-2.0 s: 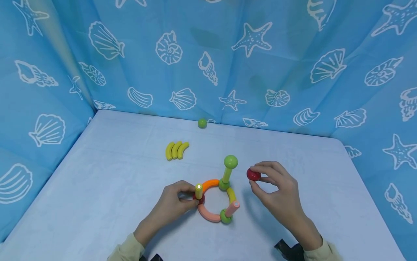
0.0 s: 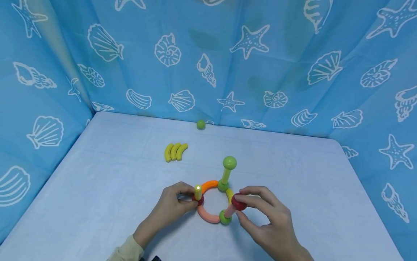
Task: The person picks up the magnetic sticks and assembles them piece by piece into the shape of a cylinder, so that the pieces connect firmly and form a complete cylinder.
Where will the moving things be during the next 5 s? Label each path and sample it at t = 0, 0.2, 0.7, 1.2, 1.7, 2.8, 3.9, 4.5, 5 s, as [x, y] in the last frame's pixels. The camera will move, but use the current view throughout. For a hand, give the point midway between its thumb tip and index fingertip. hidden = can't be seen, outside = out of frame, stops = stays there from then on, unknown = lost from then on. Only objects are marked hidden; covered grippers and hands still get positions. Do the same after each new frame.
right hand: [238, 203] [237, 203] [234, 205] [232, 206] [234, 206] [254, 188] [246, 171] [238, 161] [233, 156]

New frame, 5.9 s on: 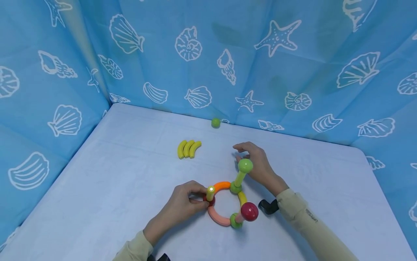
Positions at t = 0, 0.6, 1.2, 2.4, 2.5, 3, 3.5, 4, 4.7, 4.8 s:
yellow curved magnetic stick: [194, 148] [194, 148] [194, 148] [194, 148] [193, 150] [192, 153] [194, 153] [201, 152] [212, 150] [212, 150]
right hand: [237, 152] [230, 149] [218, 147] [199, 148] [197, 149] [196, 152] [197, 153] [204, 153] [214, 151] [214, 151]

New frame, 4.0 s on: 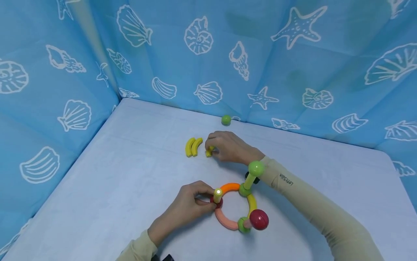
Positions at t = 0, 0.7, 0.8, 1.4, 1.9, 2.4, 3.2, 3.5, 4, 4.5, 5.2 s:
yellow curved magnetic stick: [209, 151] [221, 149] [221, 149] [238, 143] [251, 145] [260, 152] [273, 170] [276, 177] [278, 186] [275, 189] [271, 192]
right hand: [212, 151] [223, 150] [223, 150] [238, 145] [250, 146] [258, 152] [268, 164] [271, 170] [272, 178] [269, 179] [265, 181]

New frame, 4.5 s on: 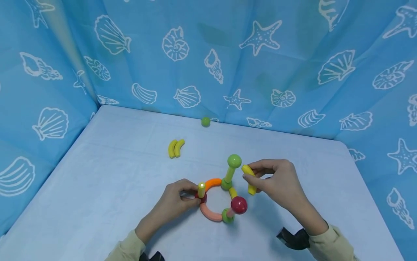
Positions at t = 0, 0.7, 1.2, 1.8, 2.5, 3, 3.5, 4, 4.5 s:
yellow curved magnetic stick: [251, 177] [248, 179] [246, 182] [246, 183] stops

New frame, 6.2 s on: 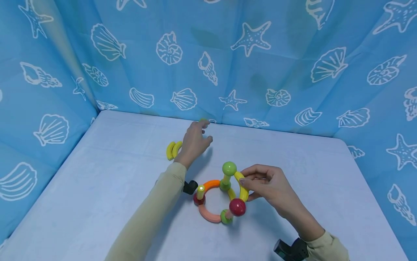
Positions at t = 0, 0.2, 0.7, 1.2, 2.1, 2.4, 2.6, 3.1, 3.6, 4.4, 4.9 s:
green magnetic ball: [205, 124] [205, 124] [205, 124] [204, 122] [205, 121] [207, 120] [208, 118] [210, 125] [201, 135] [198, 152] [194, 165]
left hand: [213, 130] [212, 128] [208, 125] [207, 122] [210, 122] [212, 120] [214, 118] [216, 125] [208, 135] [205, 151] [201, 164]

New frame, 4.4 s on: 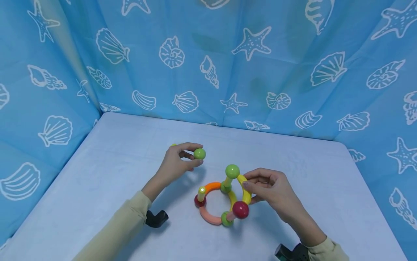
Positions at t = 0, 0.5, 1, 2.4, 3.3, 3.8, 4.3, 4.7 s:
green magnetic ball: [199, 154] [195, 167] [198, 180] [204, 185] stops
left hand: [206, 153] [202, 166] [205, 178] [210, 184] [208, 183] [200, 181] [187, 178] [178, 169]

